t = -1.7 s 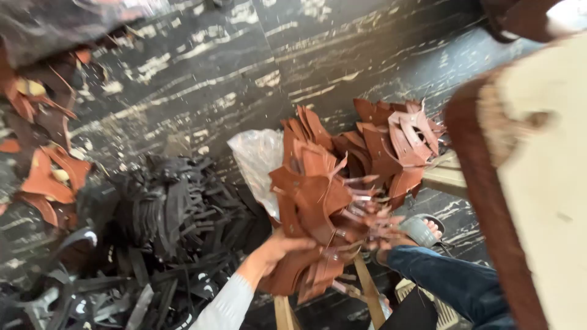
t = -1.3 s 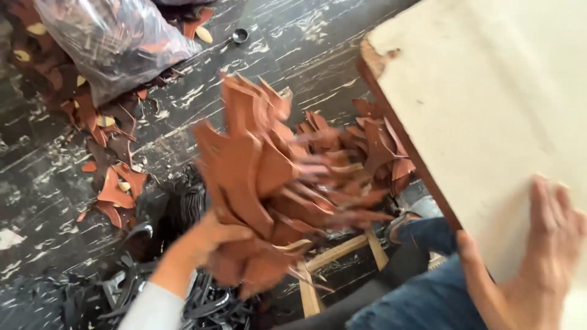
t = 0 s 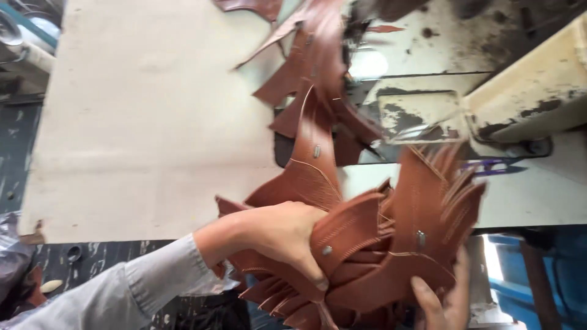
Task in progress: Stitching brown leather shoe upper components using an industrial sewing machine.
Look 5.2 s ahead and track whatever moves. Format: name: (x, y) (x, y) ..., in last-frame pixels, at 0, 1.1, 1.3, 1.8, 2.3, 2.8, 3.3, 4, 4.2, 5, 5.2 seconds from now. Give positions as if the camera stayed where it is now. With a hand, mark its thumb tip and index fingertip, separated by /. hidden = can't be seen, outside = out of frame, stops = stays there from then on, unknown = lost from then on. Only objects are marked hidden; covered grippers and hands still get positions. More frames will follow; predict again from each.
stack of brown leather uppers: (362, 252) (371, 187) (358, 186) (391, 197) (368, 166) stops
brown leather shoe upper: hidden hidden hidden (409, 160) (268, 63) (332, 149) (337, 133) (341, 122) (340, 119) (284, 61) (310, 72)
left hand: (318, 287)/(340, 249) (333, 185)/(312, 133) (319, 191)/(321, 135) (438, 208)/(452, 159) (288, 73)/(255, 25) (343, 114)/(340, 60) (330, 92)/(335, 68) (339, 56)/(342, 61) (341, 51)/(345, 52) (371, 23)/(376, 6) (394, 146)/(385, 115)
right hand: (414, 274)/(449, 228) (433, 204)/(452, 161) (378, 193)/(390, 159) (463, 247)/(470, 230) (352, 165)/(351, 109) (337, 178)/(333, 168) (366, 74)/(371, 57) (387, 128)/(373, 58) (390, 130)/(370, 56) (452, 183)/(469, 145) (467, 186)/(463, 173)

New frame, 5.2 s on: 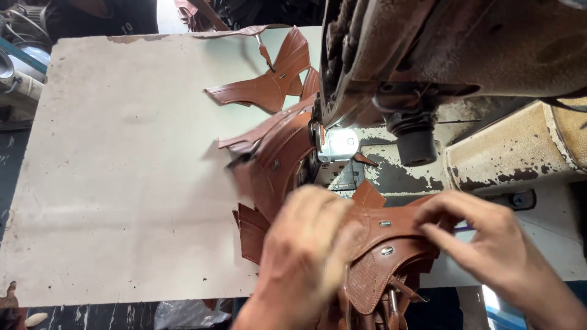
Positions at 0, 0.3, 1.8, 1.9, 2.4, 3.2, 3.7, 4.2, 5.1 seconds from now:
brown leather shoe upper: (371, 229) (367, 220) (288, 161) (260, 172) (256, 181) (256, 181) hidden hidden hidden
brown leather shoe upper: (374, 270) (374, 270) (374, 270) (374, 270) (362, 249) (375, 236) (280, 187) (276, 163) (255, 139)
left hand: (356, 226)/(344, 201) (380, 258)/(353, 207) (286, 136)/(302, 115) (287, 130)/(296, 114) (342, 232)/(337, 208) (369, 264)/(378, 221) (286, 177)/(293, 160) (283, 144)/(294, 131) (352, 204)/(336, 172)
right hand: (427, 232)/(422, 220) (407, 232)/(411, 191) (366, 203)/(342, 150) (371, 204)/(381, 150) (396, 220)/(406, 208) (412, 192)/(395, 182) (360, 205)/(325, 160) (359, 201)/(322, 152) (365, 193)/(366, 161)

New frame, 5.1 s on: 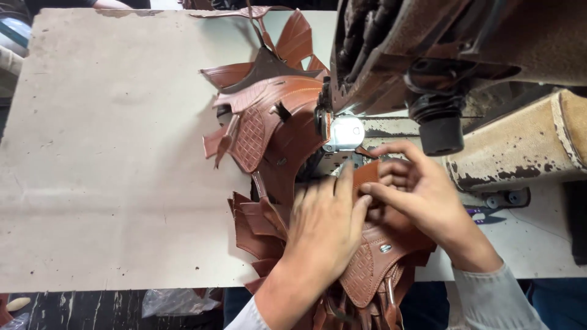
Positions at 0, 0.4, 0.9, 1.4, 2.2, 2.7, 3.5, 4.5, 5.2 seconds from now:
brown leather shoe upper: (362, 188) (311, 186) (294, 163) (283, 139) hidden hidden hidden hidden hidden
brown leather shoe upper: (371, 257) (371, 257) (371, 257) (371, 257) (293, 173) (282, 145) (279, 147) hidden hidden
brown leather shoe upper: hidden hidden hidden hidden (348, 235) (348, 235) (383, 235) (316, 170) (270, 157)
brown leather shoe upper: hidden hidden hidden hidden hidden hidden hidden (349, 218) (380, 226)
left hand: (360, 199)/(344, 165) (307, 179)/(319, 155) (293, 153)/(304, 136) (302, 120)/(304, 101) (307, 156)/(316, 145) (295, 132)/(303, 123) (377, 210)/(381, 194) (312, 146)/(314, 133) (344, 162)/(347, 147)
right hand: (371, 188)/(374, 155) (365, 190)/(343, 151) (370, 199)/(336, 150) (423, 232)/(429, 188) (345, 170)/(338, 144) (348, 179)/(330, 138) (423, 234)/(439, 204) (373, 187)/(339, 142) (434, 207)/(440, 198)

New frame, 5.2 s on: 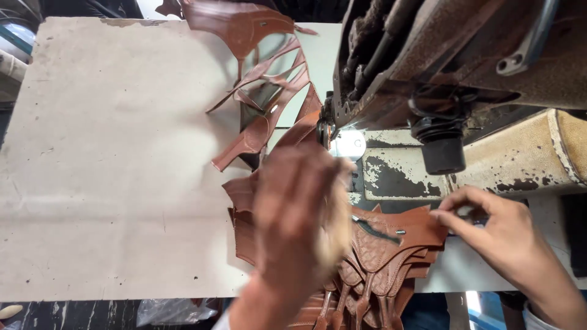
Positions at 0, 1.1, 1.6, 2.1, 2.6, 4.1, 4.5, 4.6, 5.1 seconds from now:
brown leather shoe upper: (381, 238) (407, 252) (323, 212) (318, 179) (275, 187) hidden hidden hidden hidden
brown leather shoe upper: hidden hidden (366, 243) (366, 243) (366, 243) (301, 160) (286, 149) (277, 145) (277, 145)
brown leather shoe upper: hidden hidden hidden hidden hidden (365, 233) (365, 233) (373, 231) (395, 236)
left hand: (344, 177)/(347, 162) (422, 282)/(390, 215) (319, 193)/(323, 174) (311, 146)/(315, 140) (290, 143)/(278, 119) (310, 139)/(320, 122) (316, 127)/(317, 109) (345, 170)/(345, 153) (391, 247)/(383, 202)
right hand: (436, 220)/(442, 211) (458, 265)/(458, 248) (373, 193)/(361, 165) (365, 198)/(339, 155) (423, 238)/(438, 196) (377, 211)/(346, 159) (421, 239)/(429, 202) (423, 239)/(429, 221) (415, 239)/(417, 219)

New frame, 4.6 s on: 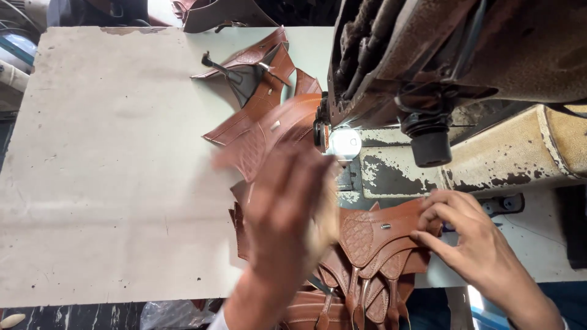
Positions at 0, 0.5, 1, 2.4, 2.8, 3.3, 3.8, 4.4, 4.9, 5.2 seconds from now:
brown leather shoe upper: (365, 234) (384, 238) (307, 202) (261, 186) hidden hidden hidden hidden hidden hidden
brown leather shoe upper: hidden hidden hidden (365, 232) (236, 170) (238, 125) (238, 90) (238, 90) hidden hidden
brown leather shoe upper: hidden hidden hidden hidden (344, 253) (344, 253) (373, 231) (294, 198) (278, 171) (272, 150)
left hand: (334, 174)/(333, 157) (382, 250)/(373, 205) (306, 178)/(312, 159) (350, 226)/(363, 192) (294, 180)/(302, 156) (284, 136)/(296, 122) (298, 149)/(298, 128) (290, 191)/(301, 168) (276, 162)/(291, 143) (285, 138)/(296, 121)
right hand: (417, 239)/(423, 222) (408, 240)/(410, 220) (363, 202)/(336, 163) (391, 217)/(380, 200) (348, 203)/(327, 159) (355, 201)/(331, 157) (420, 222)/(421, 206) (355, 196)/(327, 163) (356, 194)/(325, 158) (384, 202)/(378, 150)

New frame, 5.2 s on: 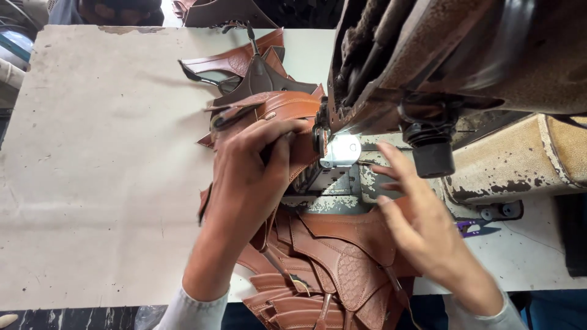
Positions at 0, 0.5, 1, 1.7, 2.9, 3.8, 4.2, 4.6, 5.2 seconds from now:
brown leather shoe upper: (275, 151) (285, 174) (285, 174) hidden hidden hidden hidden hidden hidden
brown leather shoe upper: (353, 234) (386, 230) (363, 230) (282, 154) (269, 158) hidden hidden hidden hidden
brown leather shoe upper: hidden hidden hidden (347, 254) (316, 207) (266, 167) (277, 171) (277, 171) hidden
brown leather shoe upper: hidden hidden hidden hidden (339, 252) (339, 252) (395, 250) (308, 207) (290, 188)
left hand: (289, 139)/(300, 122) (372, 214)/(378, 195) (356, 225)/(361, 188) (293, 157)/(302, 133) (306, 200)/(311, 171) (297, 125)/(307, 115) (374, 247)/(375, 221) (299, 197)/(308, 177) (285, 180)/(304, 163)
right hand: (387, 204)/(381, 152) (414, 222)/(405, 189) (432, 190)/(393, 189) (365, 202)/(330, 162) (364, 197)/(349, 164) (394, 247)/(396, 207) (398, 244)/(390, 229) (362, 208)/(346, 171) (364, 214)/(336, 169)

